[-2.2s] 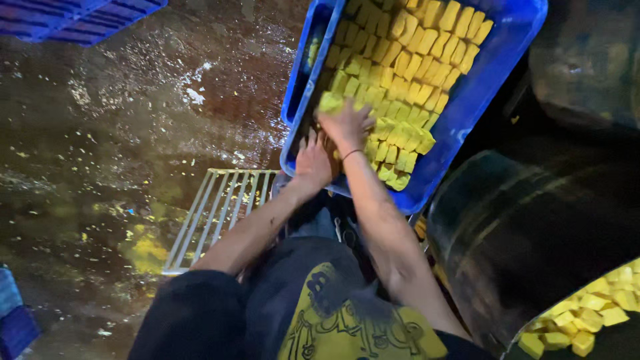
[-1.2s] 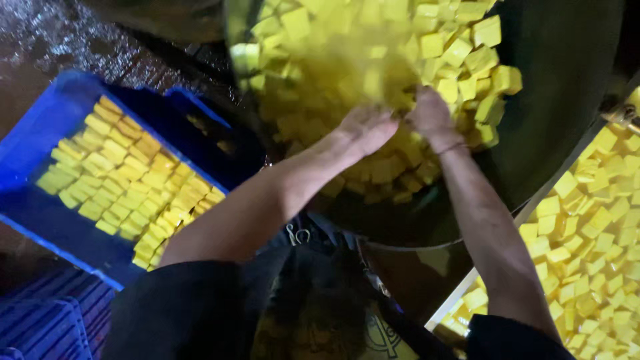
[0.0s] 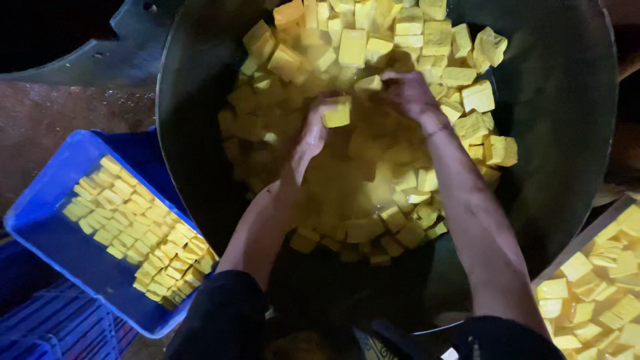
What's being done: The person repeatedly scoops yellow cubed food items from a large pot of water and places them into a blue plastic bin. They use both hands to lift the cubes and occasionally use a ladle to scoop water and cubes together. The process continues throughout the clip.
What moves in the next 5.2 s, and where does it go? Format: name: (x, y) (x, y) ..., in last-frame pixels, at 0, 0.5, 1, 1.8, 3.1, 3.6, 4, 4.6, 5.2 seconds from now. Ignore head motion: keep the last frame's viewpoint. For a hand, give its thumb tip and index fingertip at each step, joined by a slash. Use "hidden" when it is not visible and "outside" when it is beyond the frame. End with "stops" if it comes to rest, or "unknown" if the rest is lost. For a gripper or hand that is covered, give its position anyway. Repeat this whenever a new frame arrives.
stack of yellow tofu cubes: (337, 112) (353, 110) (304, 64) (145, 143) (148, 244) hidden hidden hidden hidden
left hand: (342, 93)/(349, 86) (343, 82)/(357, 79) (272, 51)/(292, 35) (99, 135)/(114, 108) (190, 256)/(177, 246) (166, 230)/(141, 235) (332, 181)/(342, 163) (336, 174)/(343, 168) (324, 112)/(337, 98)
right hand: (373, 90)/(373, 80) (352, 106)/(363, 93) (370, 156)/(371, 137) (303, 162)/(303, 145) (125, 262)/(142, 224) (135, 274)/(134, 247) (360, 191)/(362, 171) (378, 158)/(377, 147) (348, 93)/(354, 72)

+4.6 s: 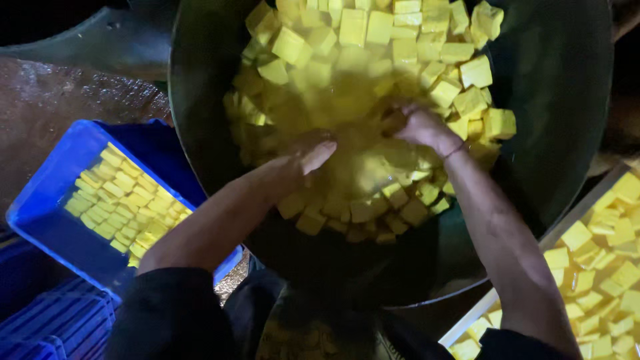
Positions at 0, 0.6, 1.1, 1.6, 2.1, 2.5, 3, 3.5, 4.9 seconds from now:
stack of yellow tofu cubes: hidden hidden (358, 83) (338, 59) (290, 41) (135, 112) (200, 181) (174, 199) hidden
left hand: (337, 158)/(344, 152) (324, 93)/(336, 79) (346, 58)/(366, 57) (314, 39)/(330, 32) (280, 33)/(277, 19) (94, 120)/(107, 82) (173, 170)/(185, 146) (157, 201)/(179, 175) (344, 159)/(359, 141)
right hand: (380, 136)/(378, 125) (347, 72)/(352, 51) (368, 93)/(371, 79) (383, 132)/(388, 112) (323, 123)/(329, 112) (327, 114)/(325, 107) (161, 216)/(148, 190) (150, 214)/(159, 197) (354, 182)/(357, 174)

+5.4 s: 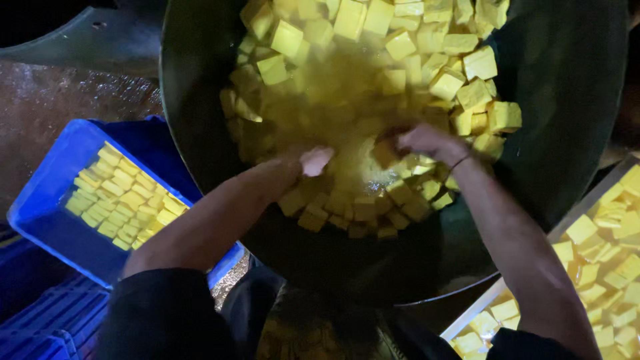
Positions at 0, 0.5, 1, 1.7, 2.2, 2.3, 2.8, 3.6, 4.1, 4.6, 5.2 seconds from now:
stack of yellow tofu cubes: hidden hidden (351, 86) (273, 41) (206, 59) (179, 76) (159, 140) (142, 217) (136, 229) hidden hidden
left hand: (346, 164)/(356, 150) (354, 123)/(351, 108) (338, 64)/(350, 52) (232, 25)/(254, 2) (152, 56)/(176, 6) (118, 77)/(141, 22) (121, 139)/(134, 110) (124, 209)/(147, 180) (174, 230)/(152, 230) (156, 171)/(122, 161) (347, 168)/(352, 159)
right hand: (386, 139)/(383, 145) (338, 19)/(350, 2) (361, 92)/(366, 77) outside (288, 19)/outside (296, 44)/(264, 21) (201, 168)/(176, 133) (102, 244)/(112, 226) (99, 233)/(116, 213) (226, 253)/(219, 219) (363, 148)/(362, 141)

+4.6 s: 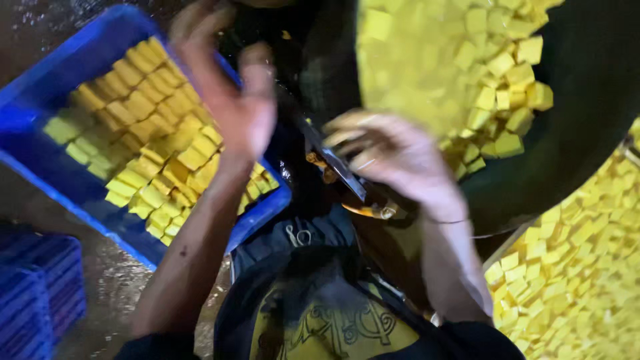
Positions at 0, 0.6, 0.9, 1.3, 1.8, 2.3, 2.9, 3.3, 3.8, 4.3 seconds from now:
stack of yellow tofu cubes: hidden hidden (399, 69) (404, 54) (411, 33) (426, 36) outside (272, 40) (270, 88) (195, 105)
left hand: (255, 77)/(232, 53) (381, 133)/(384, 126) (397, 78)/(398, 62) (396, 33)/(391, 11) (408, 7)/(415, 4) (409, 6)/outside outside (237, 28)/outside (247, 76)/(254, 47) (195, 111)/(205, 93)
right hand: (360, 160)/(356, 126) (394, 118)/(391, 112) (441, 50)/(425, 51) (413, 12)/(411, 2) (447, 54)/(447, 31) (440, 11)/(434, 3) (367, 27)/(367, 21) (365, 48)/(355, 33) (326, 123)/(330, 93) (172, 115)/(176, 100)

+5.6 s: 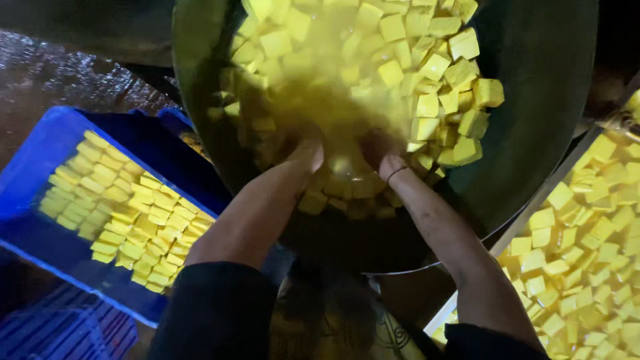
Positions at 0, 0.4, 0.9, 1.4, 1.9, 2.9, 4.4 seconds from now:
stack of yellow tofu cubes: hidden (347, 93) (331, 44) (357, 64) outside (177, 105) (149, 172)
left hand: (324, 141)/(329, 135) (345, 94)/(350, 82) (345, 35)/(340, 15) (332, 33)/(349, 28) outside (140, 106)/(149, 73) (153, 176)/(117, 175)
right hand: (363, 145)/(361, 139) (378, 57)/(377, 48) (364, 27)/(366, 13) (354, 49)/(358, 37) (330, 91)/(338, 85) (245, 140)/(238, 119) (123, 226)/(123, 197)

